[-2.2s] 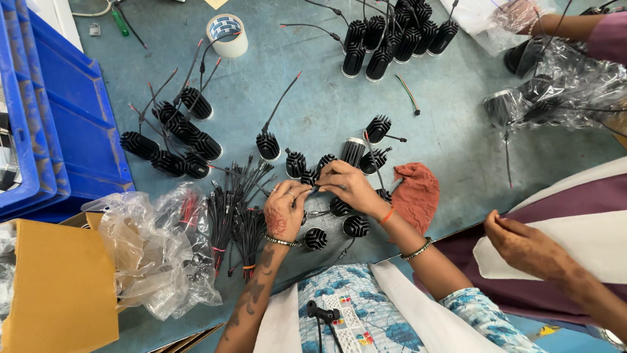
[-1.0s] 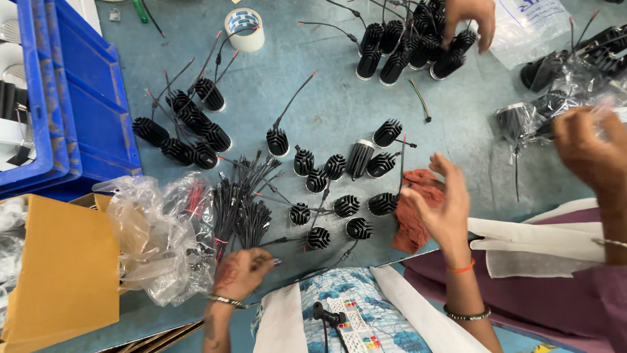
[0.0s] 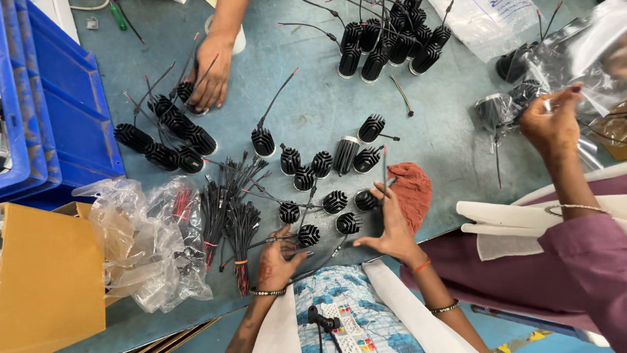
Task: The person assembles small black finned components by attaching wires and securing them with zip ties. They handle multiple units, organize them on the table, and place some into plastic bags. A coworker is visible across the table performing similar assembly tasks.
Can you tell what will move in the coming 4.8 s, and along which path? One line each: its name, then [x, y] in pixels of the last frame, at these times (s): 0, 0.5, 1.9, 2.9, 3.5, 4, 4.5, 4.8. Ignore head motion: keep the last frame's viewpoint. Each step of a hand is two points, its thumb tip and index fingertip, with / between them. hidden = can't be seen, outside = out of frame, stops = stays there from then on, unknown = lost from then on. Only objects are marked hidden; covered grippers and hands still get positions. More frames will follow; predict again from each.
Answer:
bunch of four black finned components: [339, 215] [334, 214] [367, 235] [278, 77] [251, 72] [242, 83] stops
left hand: [306, 256]/[288, 227] [310, 250]/[297, 222] [358, 277]/[349, 209] [287, 114]/[251, 47] [267, 96]/[233, 62] [260, 117]/[219, 87] [244, 187]/[245, 177] [295, 236]/[268, 208]
right hand: [354, 245]/[374, 189] [332, 241]/[366, 186] [366, 258]/[384, 208] [285, 111]/[291, 32] [261, 92]/[252, 43] [271, 103]/[260, 47] [346, 181]/[329, 150] [328, 191]/[310, 162]

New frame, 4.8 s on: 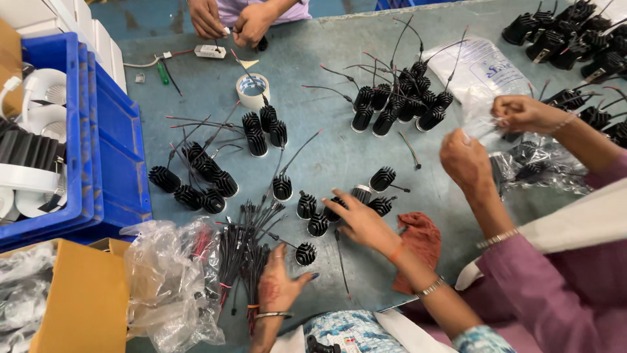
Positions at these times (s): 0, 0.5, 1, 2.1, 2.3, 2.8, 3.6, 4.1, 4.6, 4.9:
black finned component: [306, 254] [246, 192] [263, 160] [250, 154] [245, 159] stops
black finned component: [334, 209] [352, 151] [313, 145] [285, 143] [281, 147] stops
black finned component: [282, 187] [282, 187] [282, 187] [269, 157] stops
handful of black connector wires: hidden hidden hidden hidden hidden hidden hidden [252, 222] [297, 239] [312, 264]
left hand: [308, 273]/[283, 244] [257, 197]/[235, 181] [268, 165]/[253, 157] [267, 169]/[258, 169] [255, 189]/[247, 175] [252, 284]/[229, 270] [272, 278]/[254, 250] [270, 277]/[253, 248] [294, 286]/[287, 264] [305, 278]/[308, 255]
right hand: [342, 230]/[327, 202] [352, 153]/[359, 135] [303, 144]/[315, 135] [292, 160]/[290, 145] [304, 176]/[300, 163] [303, 257]/[295, 250] [272, 229]/[270, 224] [269, 219]/[266, 214] [319, 244]/[316, 238] [330, 259]/[325, 243]

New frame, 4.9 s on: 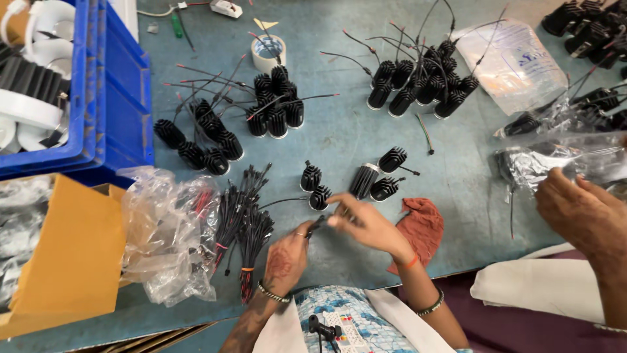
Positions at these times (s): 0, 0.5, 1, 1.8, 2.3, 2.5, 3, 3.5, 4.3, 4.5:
black finned component: [319, 198] [319, 198] [332, 220] [341, 229] [338, 231] [338, 231] [336, 231] [338, 233] hidden hidden
handful of black connector wires: [313, 227] [309, 230] [282, 222] [297, 227] [298, 230] [300, 231] [300, 233] [299, 236] [306, 238] [306, 239]
left hand: [305, 239]/[310, 218] [309, 236]/[317, 233] [291, 229]/[287, 209] [307, 226]/[308, 217] [310, 229]/[311, 226] [313, 234]/[311, 228] [309, 232]/[308, 227] [308, 234]/[307, 230] [303, 242]/[310, 232] [305, 240]/[313, 232]
right hand: [332, 222]/[329, 207] [326, 215]/[320, 200] [327, 230]/[334, 203] [330, 223]/[329, 220] [329, 225]/[325, 224] [328, 224]/[323, 223] [325, 227]/[322, 225] [324, 232]/[322, 227] stops

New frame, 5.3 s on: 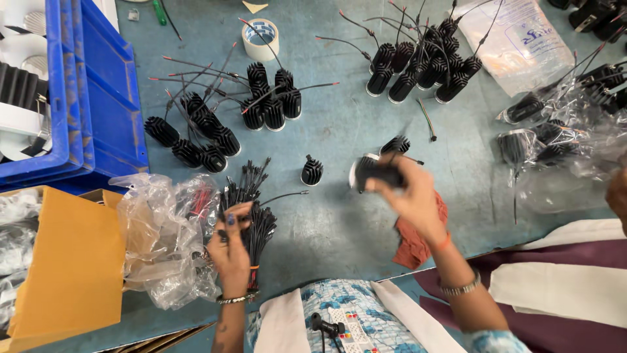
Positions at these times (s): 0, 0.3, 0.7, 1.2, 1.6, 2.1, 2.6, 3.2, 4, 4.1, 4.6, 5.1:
black finned component: [376, 174] [335, 123] [307, 129] [312, 130] stops
black finned component: [312, 172] [312, 172] [312, 172] [312, 184] [336, 232] [337, 234] [336, 235] [337, 238] hidden hidden hidden hidden
handful of black connector wires: [227, 222] [243, 236] [255, 232] [264, 234] [283, 241] [297, 241] [295, 240] [300, 244] stops
left hand: [232, 214]/[248, 207] [249, 226]/[260, 220] [265, 229]/[263, 212] [282, 227]/[281, 214] [299, 239]/[301, 229] [313, 240]/[315, 231] [310, 239]/[312, 230] [307, 243]/[313, 232] stops
right hand: [369, 186]/[381, 165] [323, 122]/[340, 110] [302, 133]/[319, 111] [305, 192]/[312, 167] [334, 246]/[336, 219] [334, 234]/[339, 225] [332, 235]/[328, 224] [327, 241]/[322, 231] [324, 240]/[323, 231] stops

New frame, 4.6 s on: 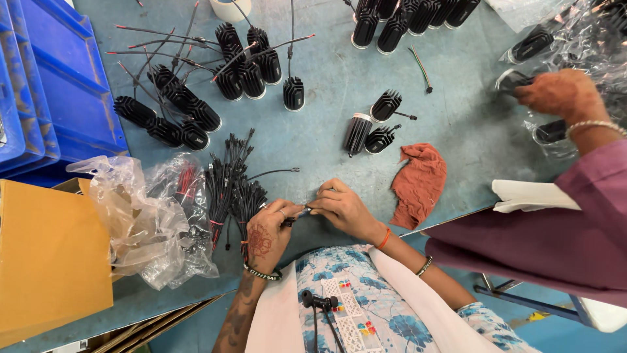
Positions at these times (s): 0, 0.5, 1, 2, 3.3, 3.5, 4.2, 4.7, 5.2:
black finned component: hidden hidden [320, 207] [264, 121] stops
black finned component with silver rim: [357, 134] [357, 134] [357, 134] [353, 130] [324, 192] [324, 196] [324, 211] stops
handful of black connector wires: [291, 220] [294, 218] [264, 223] [249, 208] [292, 200] [297, 200] [297, 202] [299, 206] [301, 209]
left hand: [292, 218]/[301, 207] [294, 217]/[304, 206] [259, 221]/[270, 190] [252, 212]/[257, 198] [294, 206]/[292, 195] [302, 206]/[299, 196] [301, 205]/[303, 200] [301, 210]/[300, 208] [305, 211]/[308, 210]
right hand: [313, 214]/[310, 205] [312, 212]/[310, 204] [318, 220]/[314, 194] [352, 154]/[341, 146] [343, 189]/[339, 181] [346, 184]/[336, 181] [322, 202]/[319, 198] [320, 207]/[318, 204] [323, 208]/[321, 209]

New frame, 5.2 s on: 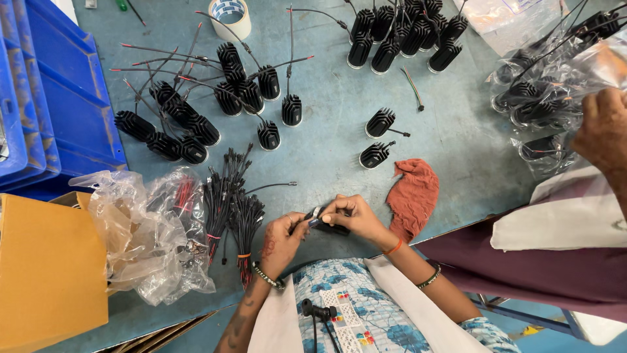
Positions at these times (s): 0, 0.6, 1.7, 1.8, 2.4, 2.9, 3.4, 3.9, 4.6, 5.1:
black finned component: [267, 135] [267, 135] [267, 135] [280, 130] [259, 122] stops
black finned component with silver rim: [329, 222] [330, 218] [313, 147] [310, 146] [282, 128] stops
black finned component: [374, 155] [374, 155] [374, 155] [374, 155] [374, 155] [374, 155] [351, 210] [343, 211] [337, 210] [336, 215]
handful of black connector wires: [303, 220] [300, 213] [292, 174] [293, 167] [291, 178] [289, 188] [305, 210] [313, 216] [311, 216] [315, 212]
left hand: [307, 221]/[309, 220] [303, 216]/[307, 216] [302, 175]/[273, 150] [306, 169]/[269, 141] [274, 149]/[250, 136] [290, 189]/[297, 179] [310, 212]/[309, 203] [315, 216]/[321, 209] [312, 219]/[315, 209] [311, 218]/[314, 209]
right hand: [325, 219]/[323, 219] [322, 220]/[319, 212] [307, 165]/[320, 113] [309, 165]/[323, 115] [285, 147]/[296, 106] [382, 168]/[413, 156] [340, 223]/[348, 198] [349, 204]/[347, 197] [344, 207]/[338, 200] [330, 215]/[326, 206]

